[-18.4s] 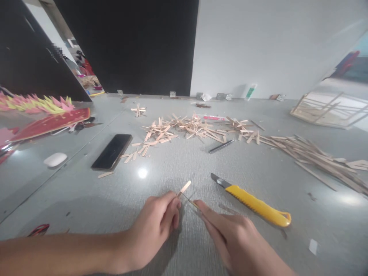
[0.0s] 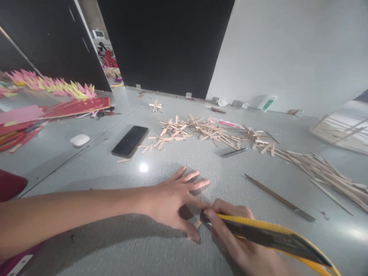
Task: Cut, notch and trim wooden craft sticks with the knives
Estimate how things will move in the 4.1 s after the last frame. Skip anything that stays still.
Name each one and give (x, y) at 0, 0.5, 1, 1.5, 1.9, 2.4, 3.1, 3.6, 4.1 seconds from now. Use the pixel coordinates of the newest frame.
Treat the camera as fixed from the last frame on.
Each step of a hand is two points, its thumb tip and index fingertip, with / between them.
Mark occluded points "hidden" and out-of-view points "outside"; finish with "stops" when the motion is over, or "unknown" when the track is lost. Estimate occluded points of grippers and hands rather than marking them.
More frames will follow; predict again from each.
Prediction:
yellow utility knife: (270, 239) (274, 244) (274, 250) (276, 245) (275, 247) (273, 251) (274, 251) (270, 253) hidden

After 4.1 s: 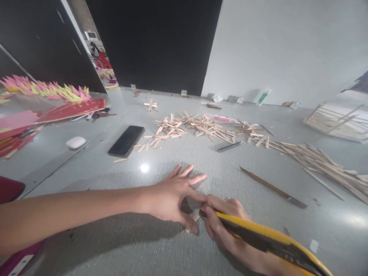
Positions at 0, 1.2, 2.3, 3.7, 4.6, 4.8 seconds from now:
yellow utility knife: hidden hidden (258, 236) (249, 243) (261, 237) (263, 236)
left hand: (201, 242)/(216, 208) (199, 232)/(209, 197) (204, 244)/(214, 207) (205, 243)/(214, 204) (206, 242)/(212, 207) (206, 239)/(212, 208)

